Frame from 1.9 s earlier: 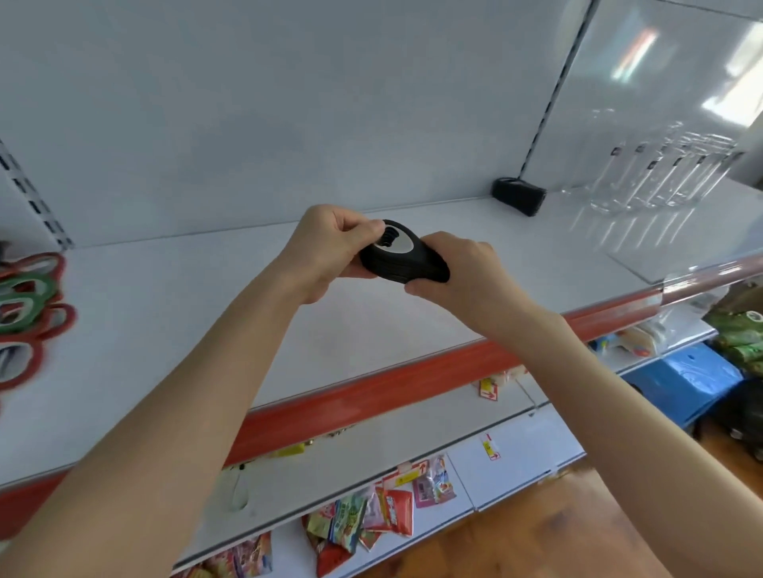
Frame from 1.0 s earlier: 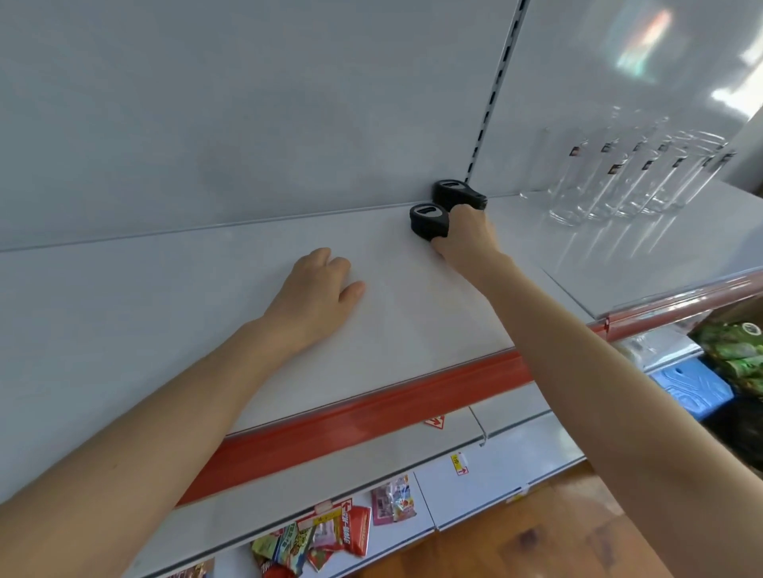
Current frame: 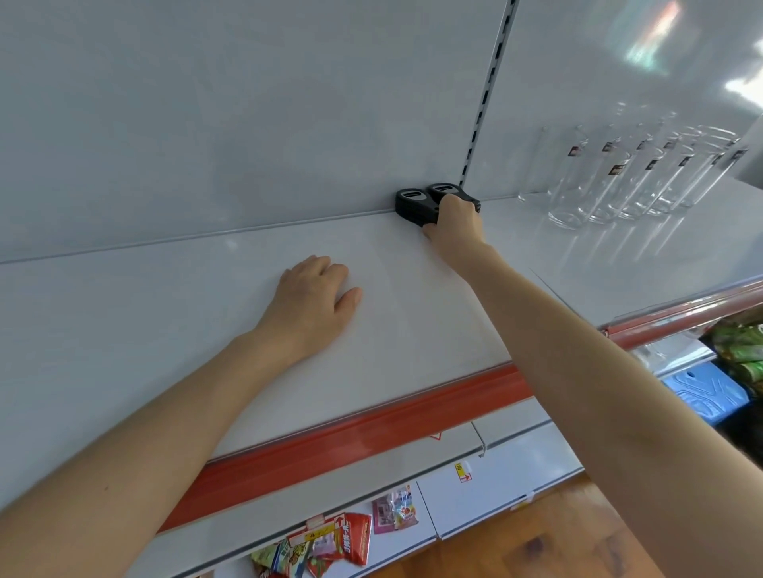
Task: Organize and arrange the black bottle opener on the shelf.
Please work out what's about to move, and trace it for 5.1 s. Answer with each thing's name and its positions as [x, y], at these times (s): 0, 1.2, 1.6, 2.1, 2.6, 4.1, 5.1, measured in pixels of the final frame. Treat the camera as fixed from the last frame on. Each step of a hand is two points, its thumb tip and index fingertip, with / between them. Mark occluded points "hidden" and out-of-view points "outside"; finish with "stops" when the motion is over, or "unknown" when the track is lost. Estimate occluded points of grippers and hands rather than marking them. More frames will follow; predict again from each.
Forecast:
left hand: [360, 291]/[340, 275] [360, 287]/[341, 277] [359, 288]/[342, 278] [360, 283]/[339, 278] [156, 309]/[147, 269] outside outside
right hand: [431, 222]/[442, 213] [445, 209]/[447, 222] [442, 209]/[451, 223] [441, 202]/[449, 220] [199, 213]/[216, 178] outside outside

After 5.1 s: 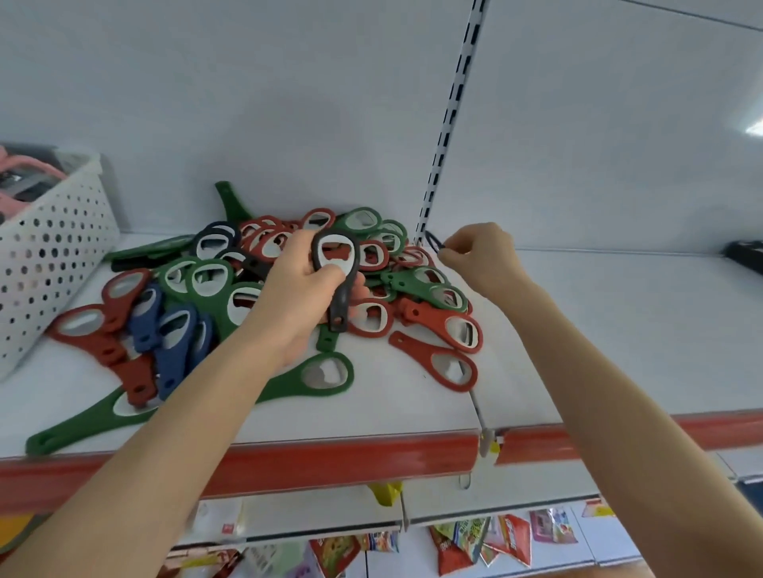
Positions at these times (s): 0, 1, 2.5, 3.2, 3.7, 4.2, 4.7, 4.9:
stack of black bottle openers: [336, 272] [175, 295] [124, 334] [103, 321] [113, 311] [113, 316] [116, 313] [130, 312]
black bottle opener: [434, 242] [284, 241] hidden hidden hidden hidden hidden hidden
pair of black bottle openers: [216, 241] [216, 241] hidden [213, 242] [188, 206] hidden hidden hidden
black bottle opener: hidden hidden hidden hidden [180, 245] [212, 241] [190, 203] [129, 268]
left hand: [340, 266]/[347, 237] [156, 258]/[175, 237] [117, 273]/[155, 262] [109, 266]/[109, 259] [72, 231]/[107, 249] [115, 278]/[103, 246] [81, 230]/[106, 251] [78, 208]/[137, 233]
right hand: [444, 251]/[441, 254] [289, 236]/[286, 226] [142, 258]/[127, 250] [203, 239]/[215, 221] [193, 175]/[195, 167] [207, 225]/[222, 229] [202, 177]/[193, 170] [129, 231]/[122, 221]

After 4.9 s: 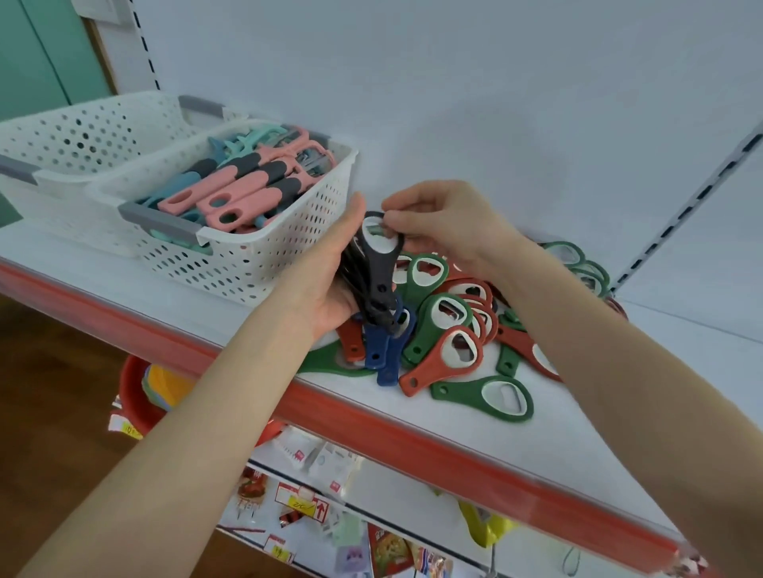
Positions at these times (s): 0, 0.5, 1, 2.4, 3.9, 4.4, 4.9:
stack of black bottle openers: [371, 286] [413, 274] [701, 360] outside outside outside outside
left hand: [369, 195]/[396, 223] [420, 250]/[405, 219] [733, 328]/[702, 289] outside outside outside outside
right hand: [384, 219]/[385, 211] [433, 276]/[413, 294] [697, 404]/[667, 363] outside outside outside outside

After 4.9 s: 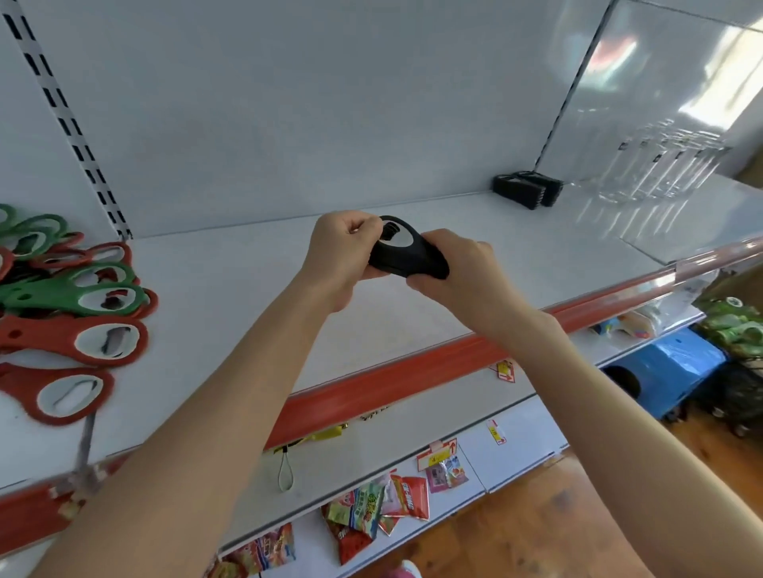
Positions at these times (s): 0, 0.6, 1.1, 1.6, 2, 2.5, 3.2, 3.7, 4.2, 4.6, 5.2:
stack of black bottle openers: [405, 250] [514, 212] [494, 194] [496, 190] [495, 191] [496, 190] [496, 191] [492, 189] [492, 189] hidden hidden
left hand: [379, 223]/[392, 235] [474, 216]/[466, 230] [476, 232]/[458, 238] [489, 233]/[458, 231] [488, 234]/[456, 232] [491, 234]/[459, 231] [479, 233]/[460, 229] [481, 221]/[454, 216] [267, 302]/[212, 305] outside outside
right hand: [412, 268]/[414, 248] [526, 228]/[535, 226] [511, 204]/[512, 197] [509, 205]/[527, 201] [507, 208]/[521, 199] [506, 198]/[520, 196] [517, 190]/[531, 199] [483, 177]/[478, 169] [225, 223]/[218, 196] outside outside

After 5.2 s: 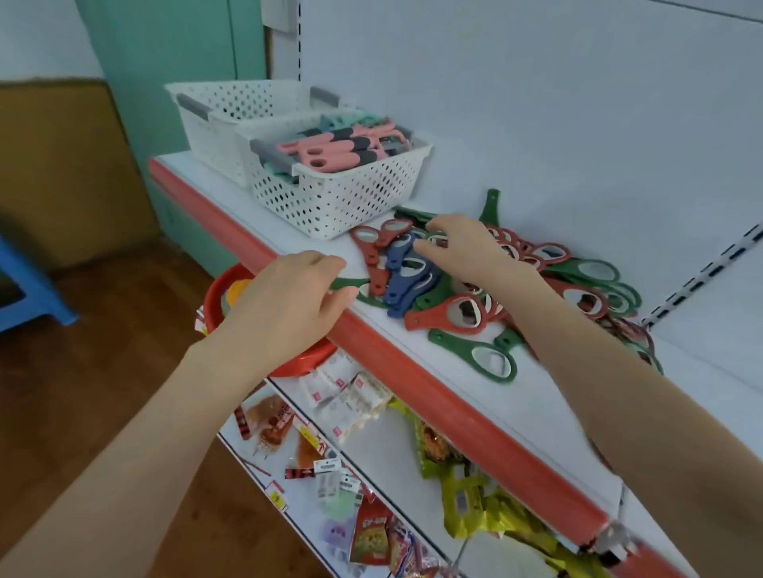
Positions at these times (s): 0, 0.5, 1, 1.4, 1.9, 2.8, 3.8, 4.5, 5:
small bunch of black bottle openers: hidden hidden [450, 237] [450, 237] [450, 237] [443, 244] [480, 191] [436, 194] [378, 191]
red bottle opener: [449, 315] [449, 315] [459, 369] stops
green bottle opener: hidden [438, 248] [482, 281] [467, 288] [452, 294] stops
blue bottle opener: hidden [409, 297] [415, 305] [417, 308] [399, 313] stops
left hand: [358, 282]/[344, 260] [408, 245]/[406, 226] [436, 268]/[431, 256] [429, 277]/[431, 258] [430, 271]/[434, 251] [431, 269]/[433, 249] [499, 229]/[492, 213] [443, 210]/[453, 205] [387, 176]/[383, 181]
right hand: [416, 238]/[427, 235] [426, 258]/[437, 241] [477, 297]/[505, 279] [486, 262]/[499, 289] [480, 262]/[495, 256] [451, 256]/[487, 260] [493, 198]/[486, 205] [485, 199]/[483, 208] [417, 217]/[410, 230]

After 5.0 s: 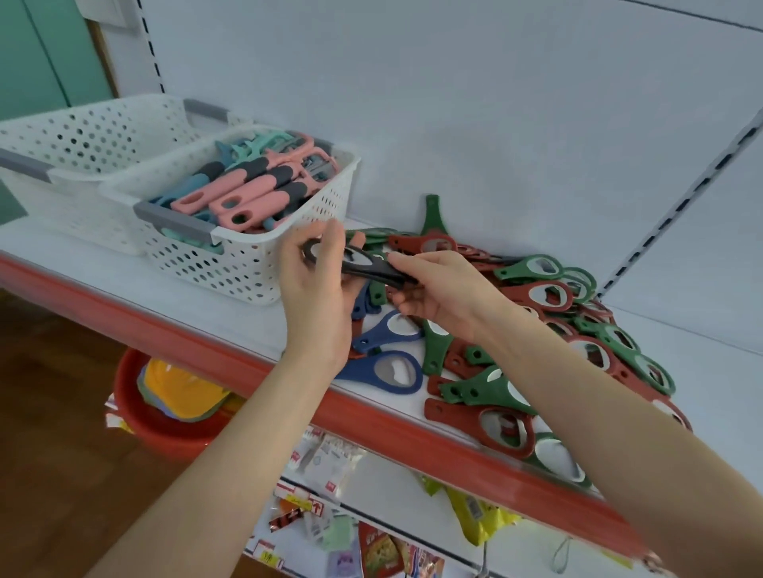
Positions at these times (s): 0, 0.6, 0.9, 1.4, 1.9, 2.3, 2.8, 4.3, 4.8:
small bunch of black bottle openers: [358, 262] [330, 294] [334, 296] [336, 296] [383, 297] [371, 311] [361, 308] [329, 305] [342, 307]
black bottle opener: hidden hidden [352, 238] [354, 233] [409, 263] [393, 261] [385, 264] [343, 261] [364, 272]
left hand: [343, 222]/[335, 226] [332, 265]/[330, 257] [338, 268]/[333, 261] [340, 263]/[339, 262] [394, 266]/[398, 258] [376, 254]/[382, 263] [387, 275]/[386, 265] [364, 259]/[362, 250] [369, 248]/[393, 254]
right hand: [381, 256]/[377, 273] [367, 236]/[366, 231] [383, 225]/[392, 221] [378, 227]/[382, 231] [423, 250]/[412, 248] [423, 262]/[450, 282] [403, 264]/[426, 270] [391, 278]/[409, 274] [445, 213]/[449, 213]

